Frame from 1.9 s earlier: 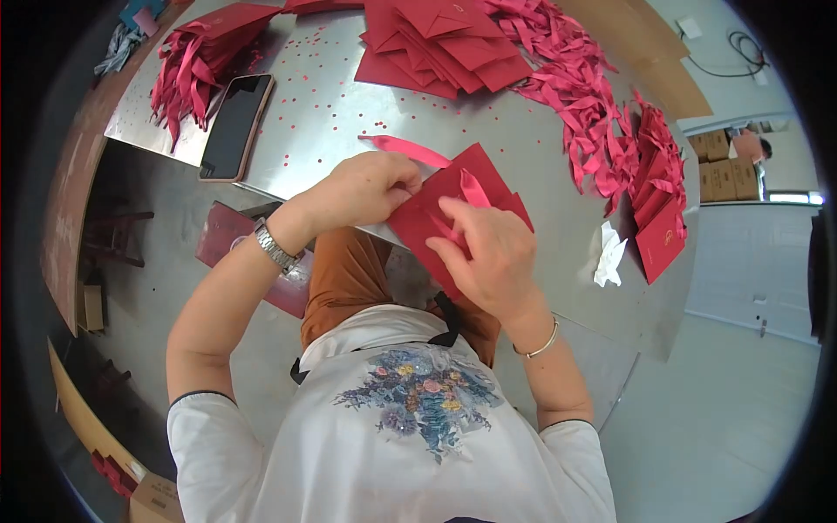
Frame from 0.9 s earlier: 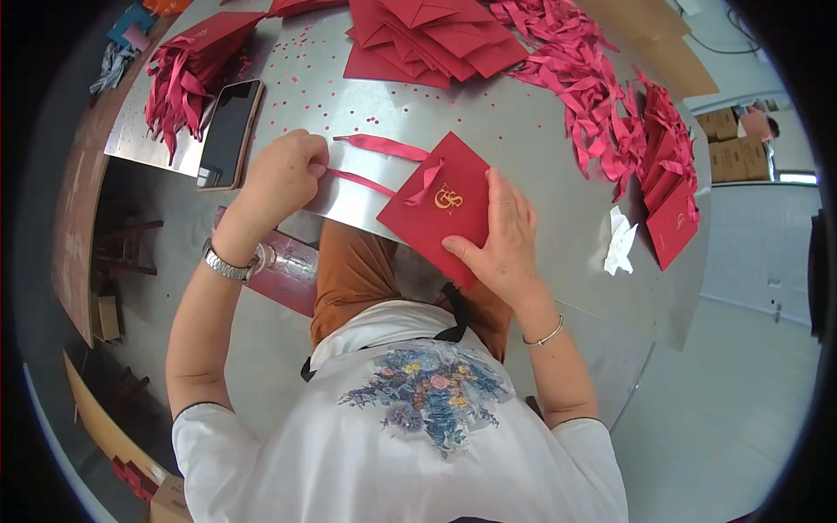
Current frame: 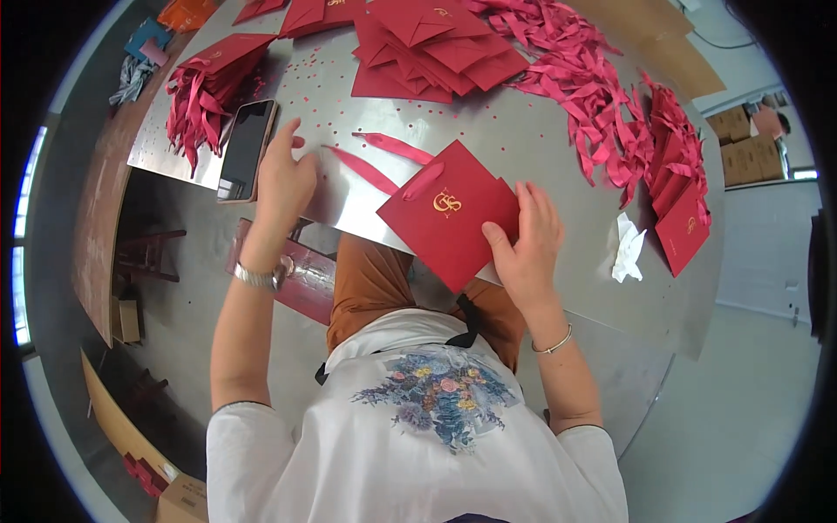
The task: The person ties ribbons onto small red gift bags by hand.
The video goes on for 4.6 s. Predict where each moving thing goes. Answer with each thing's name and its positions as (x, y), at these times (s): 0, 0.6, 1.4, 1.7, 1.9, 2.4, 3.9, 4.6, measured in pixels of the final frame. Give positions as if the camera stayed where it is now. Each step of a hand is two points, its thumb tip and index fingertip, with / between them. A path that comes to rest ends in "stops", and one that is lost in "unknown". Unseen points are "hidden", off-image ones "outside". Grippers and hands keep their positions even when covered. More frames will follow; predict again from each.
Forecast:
red gift bag with gold logo: (450, 216) (531, 130) (487, 190) (466, 205) (449, 223) (431, 244) (436, 250) (436, 250)
pink ribbon: (396, 149) (479, 85) (483, 108) (467, 104) (455, 118) (445, 135) (416, 140) (432, 147)
pink ribbon: hidden hidden (580, 157) (588, 153) (565, 138) (509, 154) (497, 140) (510, 162)
left hand: (313, 161)/(310, 130) (377, 211)/(386, 188) (480, 144)/(472, 129) (459, 162)/(453, 144) (448, 179)/(444, 163) (439, 193)/(442, 182) (438, 187)/(444, 183) (403, 168)/(403, 164)
right hand: (479, 231)/(516, 184) (517, 201)/(528, 165) (589, 192)/(581, 183) (588, 199)/(586, 193) (566, 190)/(564, 183) (461, 201)/(472, 205) (446, 202)/(461, 186) (452, 209)/(463, 184)

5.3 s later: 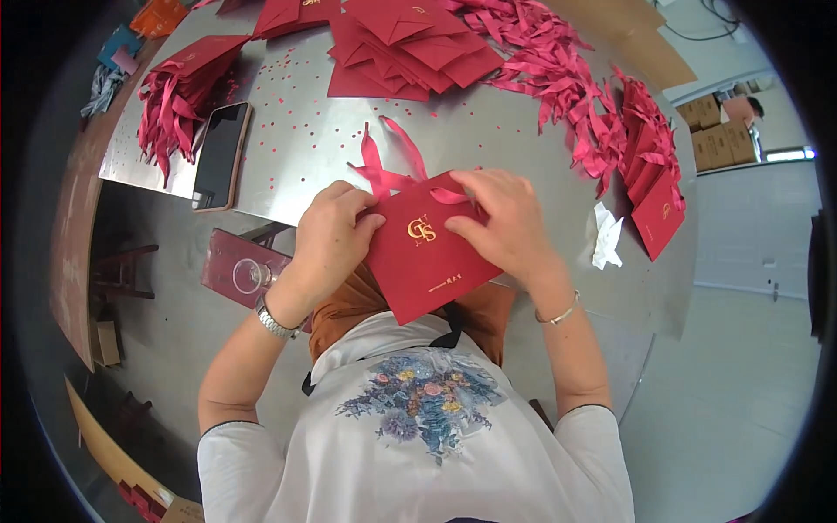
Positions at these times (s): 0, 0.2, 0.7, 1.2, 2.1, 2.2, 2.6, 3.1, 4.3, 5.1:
red gift bag with gold logo: (429, 248) (430, 246) (430, 246) (428, 239) (446, 223) (441, 221) (435, 246) (433, 246) (453, 204) (462, 194)
pink ribbon: (408, 146) (408, 146) (403, 147) (391, 144) (411, 131) (415, 132) (421, 141) (419, 142) (388, 143) (411, 141)
pink ribbon: (450, 196) (468, 198) (489, 208) (474, 242) (434, 214) (435, 217) (441, 212) (453, 207) (438, 175) (469, 178)
left hand: (375, 220)/(371, 207) (373, 219)/(368, 209) (366, 220)/(362, 212) (363, 220)/(353, 215) (386, 205)/(379, 197) (387, 207)/(380, 199) (389, 216)/(391, 207) (384, 224)/(388, 214) (391, 211)/(389, 205) (405, 199)/(408, 193)
right hand: (463, 208)/(466, 179) (527, 176)/(516, 158) (537, 180)/(531, 180) (494, 324)/(509, 287) (385, 287)/(382, 278) (387, 292)/(379, 284) (427, 226)/(427, 218) (414, 232)/(419, 230) (408, 206)/(415, 189) (417, 228)/(417, 195)

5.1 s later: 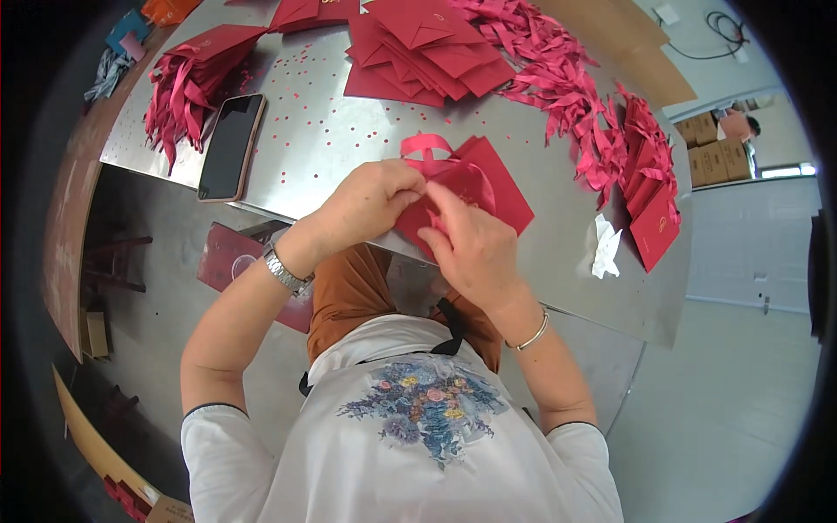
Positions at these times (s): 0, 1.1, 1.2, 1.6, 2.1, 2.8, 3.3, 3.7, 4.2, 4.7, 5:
red gift bag with gold logo: (473, 199) (455, 209) (455, 209) (455, 210) (447, 213) (437, 205) (510, 230) (651, 242) (651, 253) stops
pink ribbon: (425, 144) (401, 159) (401, 159) (409, 162) (396, 162) (384, 148) (501, 153) (670, 196) hidden hidden hidden
pink ribbon: (481, 183) (436, 179) (429, 193) (427, 193) (412, 195) (411, 189) (517, 202) (669, 218) (673, 230) stops
heap of pink ribbons: (560, 78) (560, 78) (560, 78) (560, 78) (560, 78) (560, 78) (560, 78) (560, 78) (560, 78) (546, 47) (534, 45)
left hand: (417, 200)/(419, 195) (347, 160)/(344, 159) (332, 144)/(329, 145) (392, 173)/(395, 164) (379, 158)/(378, 156) (390, 235)/(379, 213) (452, 201)/(451, 182) (443, 202)/(448, 187) (439, 227)/(450, 223) (441, 234)/(455, 229) (441, 236)/(457, 230)
right hand: (427, 229)/(430, 196) (444, 244)/(479, 190) (444, 243)/(482, 189) (445, 243)/(480, 190) (439, 244)/(467, 190) (433, 234)/(464, 191) (547, 217)/(547, 200) (669, 243)/(674, 245) (616, 177)/(631, 163) (559, 98)/(573, 107) (588, 117)/(600, 118)

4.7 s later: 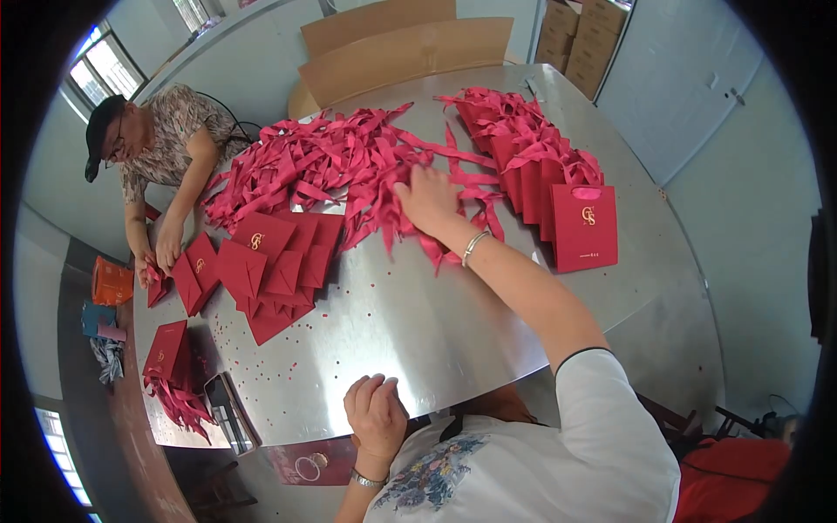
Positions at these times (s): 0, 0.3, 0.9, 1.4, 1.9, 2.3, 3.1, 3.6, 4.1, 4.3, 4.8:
red gift bag with gold logo: (585, 228) (585, 228) (585, 228) (584, 262) (551, 238) (526, 218) (577, 142) (518, 155) hidden hidden hidden
stack of red gift bags with ribbons: (534, 163) (534, 163) (534, 163) (531, 225) (521, 219) (498, 203) (562, 120) (507, 136) stops
red gift bag with ribbon handles: hidden hidden (463, 228) (463, 228) (455, 207) (417, 192) (440, 179) (430, 175) (543, 181) (543, 184) (543, 198)
heap of pink ribbons: (343, 165) (338, 168) (316, 172) (326, 177) stops
left hand: (389, 389)/(393, 383) (391, 390)/(395, 382) (391, 387)/(393, 381) (416, 365)/(416, 350) (456, 214)/(447, 214) (473, 184)/(465, 191) (422, 187)/(400, 184) (410, 179)/(395, 174) (517, 187)/(496, 167) (523, 209)/(494, 175) (459, 285)/(450, 259)
right hand: (398, 185)/(420, 172) (437, 167)/(449, 153) (359, 156)/(367, 154) (565, 213)/(551, 175) (543, 222)/(559, 187) (513, 180)/(515, 175) (594, 113)/(576, 113) (530, 123)/(546, 140) (575, 173)/(583, 154) (548, 204)/(569, 169) (566, 167)/(586, 150)

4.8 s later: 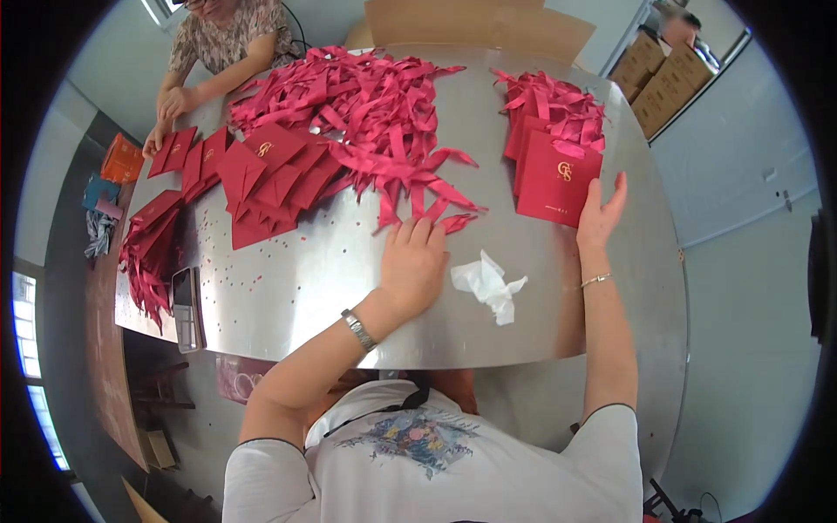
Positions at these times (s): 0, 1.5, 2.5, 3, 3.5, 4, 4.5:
red gift bag with gold logo: hidden (292, 287) (311, 317) (310, 323) (317, 339) (317, 359) (314, 351)
pink ribbon: hidden (372, 287) (365, 257) (353, 254) (364, 269) (340, 276) (340, 272)
left hand: (442, 254)/(442, 226) (316, 345)/(325, 333) (299, 283)/(288, 267) (295, 288)/(290, 274) (299, 300)/(297, 283) (294, 331)/(296, 319) (295, 325)/(297, 324)
right hand: (592, 182)/(618, 174) (404, 283)/(389, 261) (319, 286)/(321, 276) (304, 287)/(308, 283) (303, 290)/(307, 286) (299, 306)/(300, 301) (299, 311)/(305, 311)

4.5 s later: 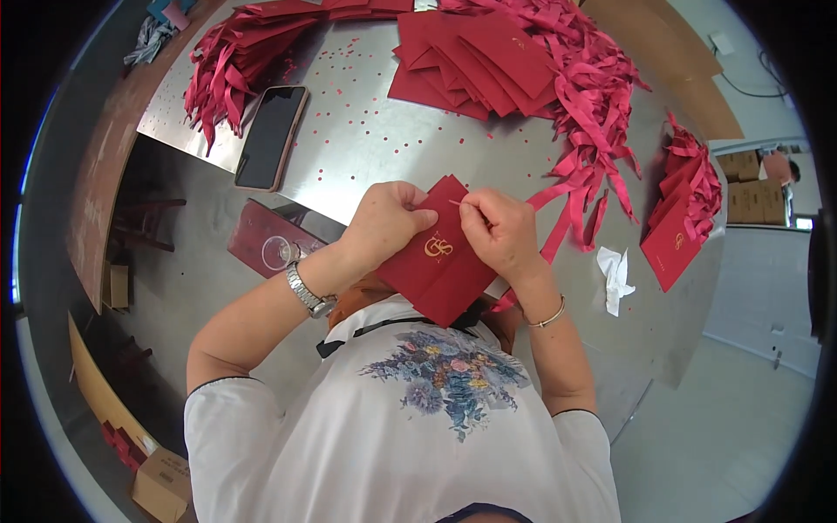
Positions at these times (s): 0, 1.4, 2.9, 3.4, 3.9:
red gift bag with gold logo: (439, 254) (438, 246) (417, 256) (457, 224) (444, 184)
pink ribbon: (541, 197) (543, 204) (404, 184) (462, 163) (494, 142)
left hand: (434, 216)/(431, 215) (433, 210)/(432, 198) (357, 154)/(361, 162) (417, 187)/(419, 170) (388, 158)/(384, 153)
right hand: (462, 207)/(469, 210) (451, 204)/(462, 213) (444, 218)/(455, 205) (497, 183)/(506, 174) (554, 253)/(555, 235)

